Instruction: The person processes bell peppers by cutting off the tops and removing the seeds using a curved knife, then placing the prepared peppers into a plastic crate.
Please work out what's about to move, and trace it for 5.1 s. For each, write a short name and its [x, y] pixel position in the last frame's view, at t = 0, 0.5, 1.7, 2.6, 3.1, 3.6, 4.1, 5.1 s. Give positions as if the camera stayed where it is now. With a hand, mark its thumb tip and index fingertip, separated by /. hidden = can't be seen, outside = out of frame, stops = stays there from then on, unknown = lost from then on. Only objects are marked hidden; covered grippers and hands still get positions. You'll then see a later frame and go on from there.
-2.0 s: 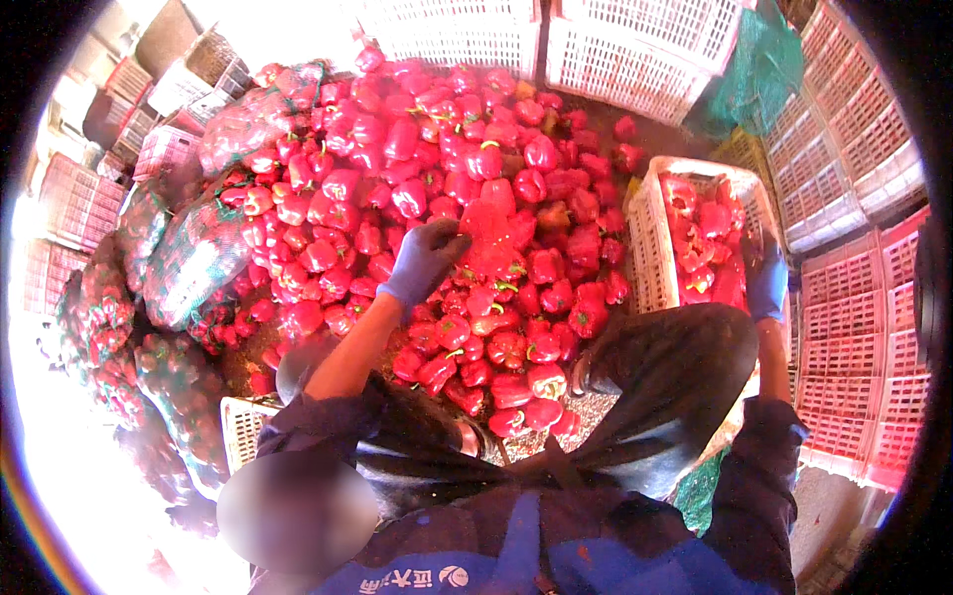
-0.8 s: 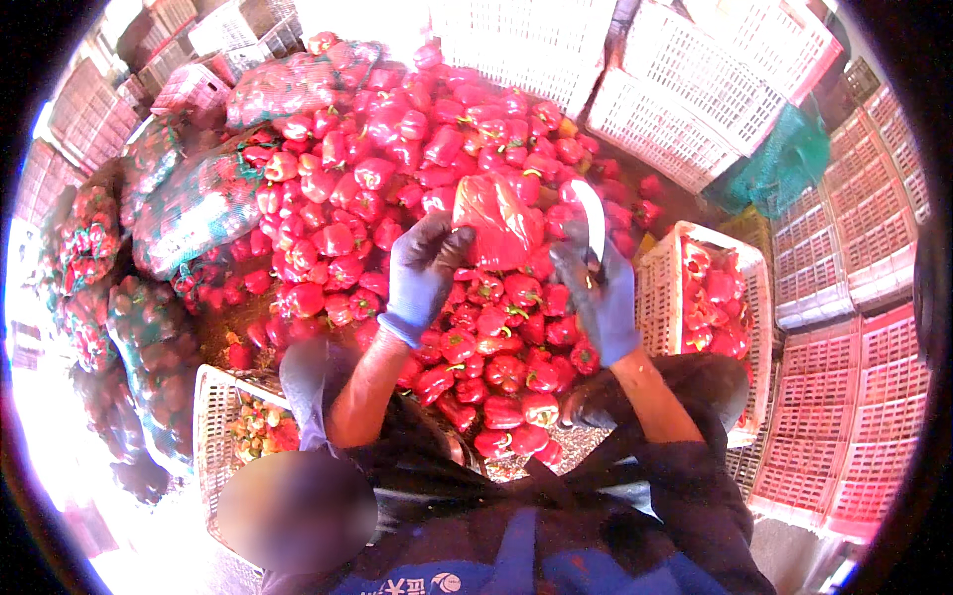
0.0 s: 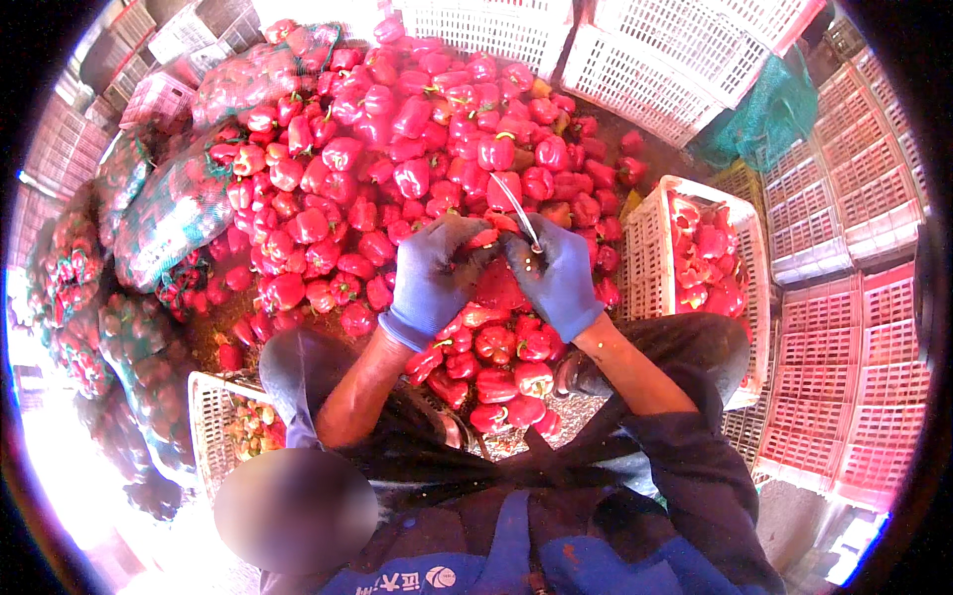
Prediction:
curved knife with wooden handle: [533, 238] [584, 202] [639, 194] [588, 236] [602, 196] [535, 246] [544, 232] [751, 313]
red bell pepper: [493, 238] [524, 240] [549, 224] [573, 261] [545, 236] [506, 238] [493, 252] [717, 314]
left hand: [488, 251]/[488, 229] [502, 261]/[495, 242] [511, 267]/[501, 223] [564, 319]/[574, 260] [538, 258]/[534, 234] [504, 250]/[496, 214] [445, 230]/[447, 223] [224, 233]/[228, 212]
right hand: [504, 242]/[511, 228] [554, 193]/[552, 206] [608, 184]/[604, 184] [554, 288]/[555, 236] [549, 214]/[562, 201] [519, 241]/[527, 235] [518, 226]/[531, 220] [734, 312]/[740, 311]

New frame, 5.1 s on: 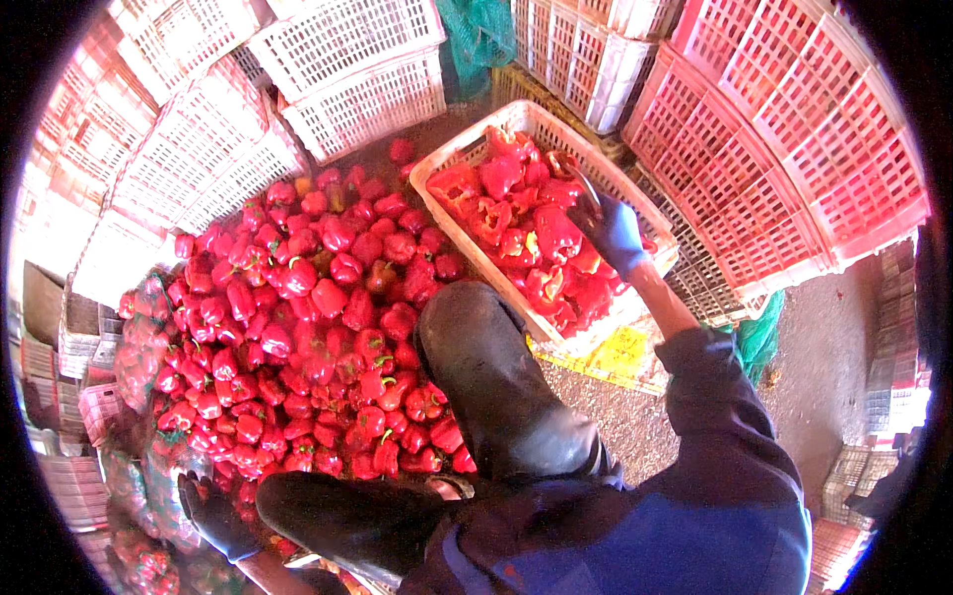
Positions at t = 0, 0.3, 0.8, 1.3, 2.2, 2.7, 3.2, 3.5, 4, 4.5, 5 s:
curved knife with wooden handle: [590, 196] [538, 230] [598, 239] [550, 270] [502, 150] [453, 163] [349, 199] [340, 195] [289, 319] [308, 346] [268, 345]
red bell pepper: hidden hidden hidden hidden hidden hidden hidden [369, 334] [240, 339] [226, 372] [257, 376]
left hand: [192, 485]/[186, 471] [197, 484]/[186, 473] [202, 496]/[189, 486] [249, 534]/[234, 530] [320, 529]/[312, 530] [208, 491]/[199, 483] [395, 356]/[376, 324] [380, 343]/[359, 323] [254, 365]/[217, 327] [235, 394]/[203, 368] [250, 391]/[247, 358]
right hand: [569, 214]/[579, 204] [533, 237]/[542, 226] [576, 246]/[587, 241] [536, 286]/[543, 274] [500, 169]/[500, 148] [543, 161]/[543, 143] [320, 195]/[324, 190] [309, 209]/[315, 203] [288, 351]/[263, 289] [306, 373]/[277, 313] [264, 391]/[249, 348]

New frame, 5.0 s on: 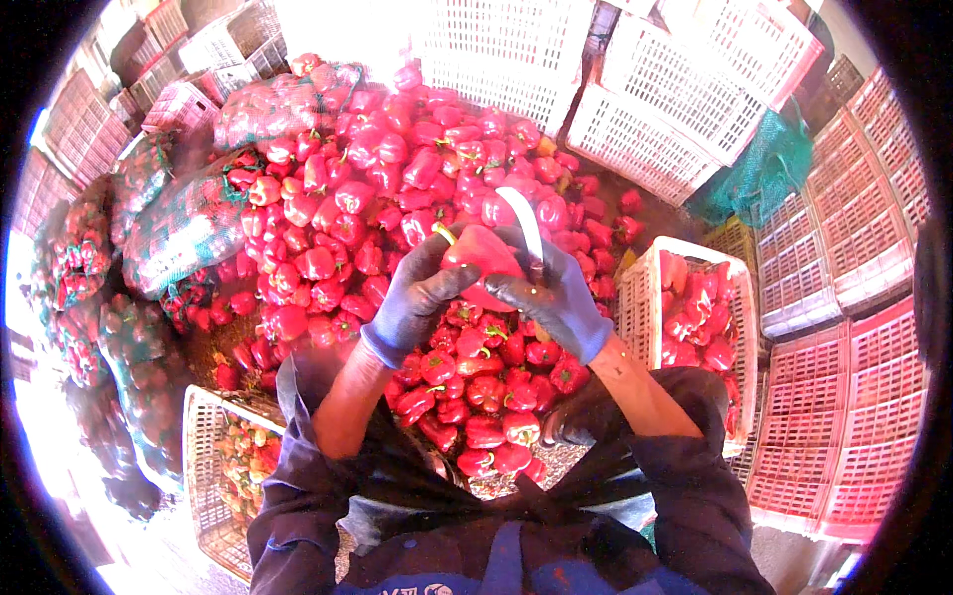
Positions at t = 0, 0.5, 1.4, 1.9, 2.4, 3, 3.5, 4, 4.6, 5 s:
curved knife with wooden handle: [535, 256] [531, 278] [541, 256] hidden hidden [710, 347] [710, 290] [596, 196] [495, 280] [531, 260]
red bell pepper: [485, 263] [494, 278] [499, 266] [647, 235] hidden hidden hidden hidden hidden hidden
red bell pepper: hidden hidden hidden hidden [500, 360] [496, 317] [526, 256] [530, 248] [419, 264] [378, 249]
left hand: [474, 271]/[480, 237] [474, 288]/[481, 263] [464, 257]/[461, 235] [285, 251]/[277, 226] [326, 289]/[321, 253] [485, 345]/[491, 321] [502, 276]/[497, 221] [572, 254]/[529, 217] [477, 291]/[416, 230] [408, 246]/[398, 224]
right hand: [491, 285]/[497, 233] [495, 303]/[501, 249] [507, 280]/[518, 236] [647, 243]/[662, 202] [701, 338]/[703, 337] [697, 340]/[694, 340] [701, 297]/[700, 291] [604, 219]/[590, 204] [473, 295]/[495, 228] [507, 288]/[524, 235]

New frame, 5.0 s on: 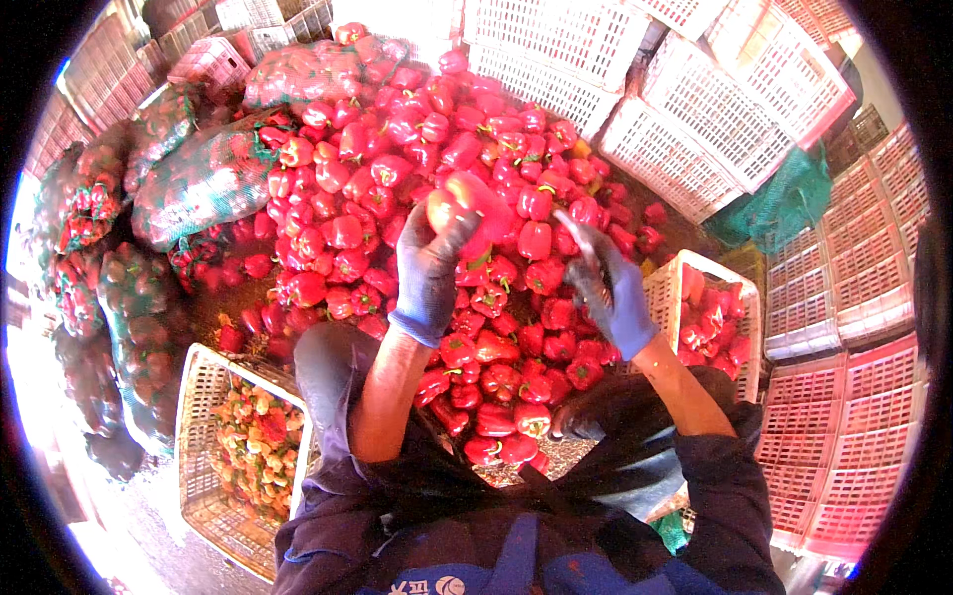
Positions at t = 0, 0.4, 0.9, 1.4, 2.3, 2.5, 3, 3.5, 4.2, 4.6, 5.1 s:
curved knife with wooden handle: [584, 250] [573, 271] [573, 282] [591, 255] [591, 284] [580, 290] [597, 267] [607, 263] [602, 265] [622, 254] [614, 259]
red bell pepper: [469, 213] [539, 276] [543, 303] [548, 294] [546, 310] [542, 317] [562, 261] [562, 266] [559, 273] [571, 264] [570, 253]
left hand: [473, 220]/[460, 197] [536, 298]/[527, 246] [544, 305]/[546, 265] [522, 316]/[536, 270] [516, 268]/[557, 275] [509, 267]/[555, 283] [543, 283]/[546, 290] [550, 304]/[546, 279] [544, 314]/[535, 266] [529, 319]/[531, 265] [549, 285]/[546, 282]
right hand: [561, 274]/[577, 226] [532, 321]/[541, 232] [539, 347]/[546, 270] [555, 320]/[556, 257] [549, 316]/[554, 262] [543, 329]/[547, 272] [566, 285]/[587, 234] [563, 291]/[582, 238] [562, 293]/[579, 241] [582, 280]/[595, 234] [577, 278]/[598, 231]

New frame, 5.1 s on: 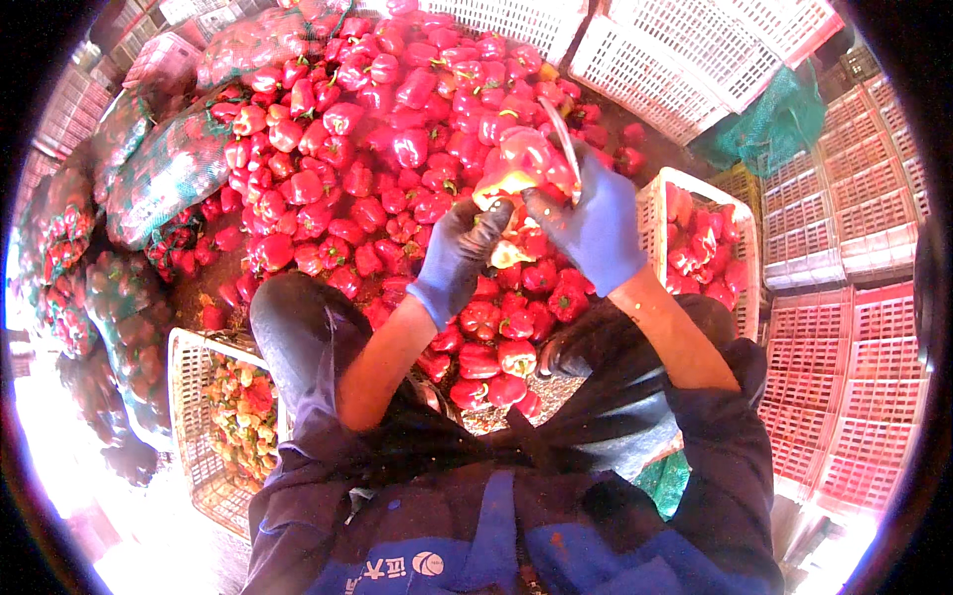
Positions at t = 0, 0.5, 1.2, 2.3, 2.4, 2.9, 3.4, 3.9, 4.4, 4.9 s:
curved knife with wooden handle: [573, 171] [557, 179] [660, 148] [677, 332] [678, 328] [700, 262] [723, 137] [632, 166] [542, 184] [513, 192]
red bell pepper: [524, 170] [517, 186] [600, 140] [677, 294] [677, 294] hidden hidden hidden hidden hidden
red bell pepper: hidden hidden hidden hidden hidden [432, 290] [432, 290] [437, 276] [504, 175] [443, 195]
pale pepper core with stem: hidden hidden [466, 263] [373, 230] [381, 231] [190, 339] hidden hidden hidden hidden
left hand: [502, 206]/[504, 205] [505, 231]/[513, 221] [488, 229]/[501, 211] [391, 210]/[393, 185] [393, 212]/[400, 186] [193, 308]/[182, 280] [202, 269]/[190, 243] [439, 310]/[427, 272] [507, 224]/[489, 140] [470, 266]/[440, 153]
right hand: [532, 195]/[552, 140] [520, 213]/[534, 164] [617, 172]/[655, 120] [671, 340]/[677, 340] [669, 344]/[675, 341] [713, 336]/[713, 333] [721, 128]/[710, 111] [614, 143]/[594, 147] [527, 204]/[520, 148] [465, 227]/[471, 156]

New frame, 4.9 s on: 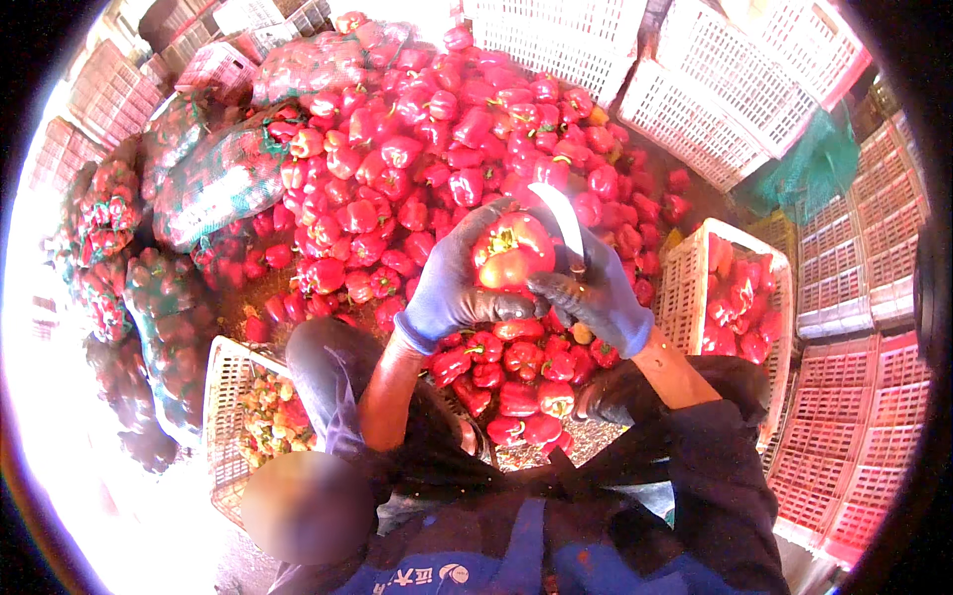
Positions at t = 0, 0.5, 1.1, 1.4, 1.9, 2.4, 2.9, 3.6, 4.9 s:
curved knife with wooden handle: [575, 250] [550, 276] [538, 273] [534, 281] [575, 241] [570, 249] [576, 244] [624, 223] [623, 225]
red bell pepper: [514, 251] [475, 239] [493, 249] [429, 202] [522, 259] [526, 266] [526, 260] [525, 246] [586, 229]
left hand: [531, 316]/[507, 204] [504, 281]/[468, 191] [510, 266]/[479, 202] [401, 201]/[424, 178] [516, 259]/[522, 223] [526, 287]/[524, 238] [521, 265]/[519, 245] [500, 253]/[498, 217] [554, 253]/[534, 194]
right hand: [530, 281]/[536, 210] [510, 320]/[527, 215] [497, 307]/[514, 234] [503, 305]/[522, 245] [526, 286]/[538, 228] [533, 292]/[539, 237] [538, 281]/[545, 242] [601, 201]/[591, 197] [566, 258]/[581, 204]

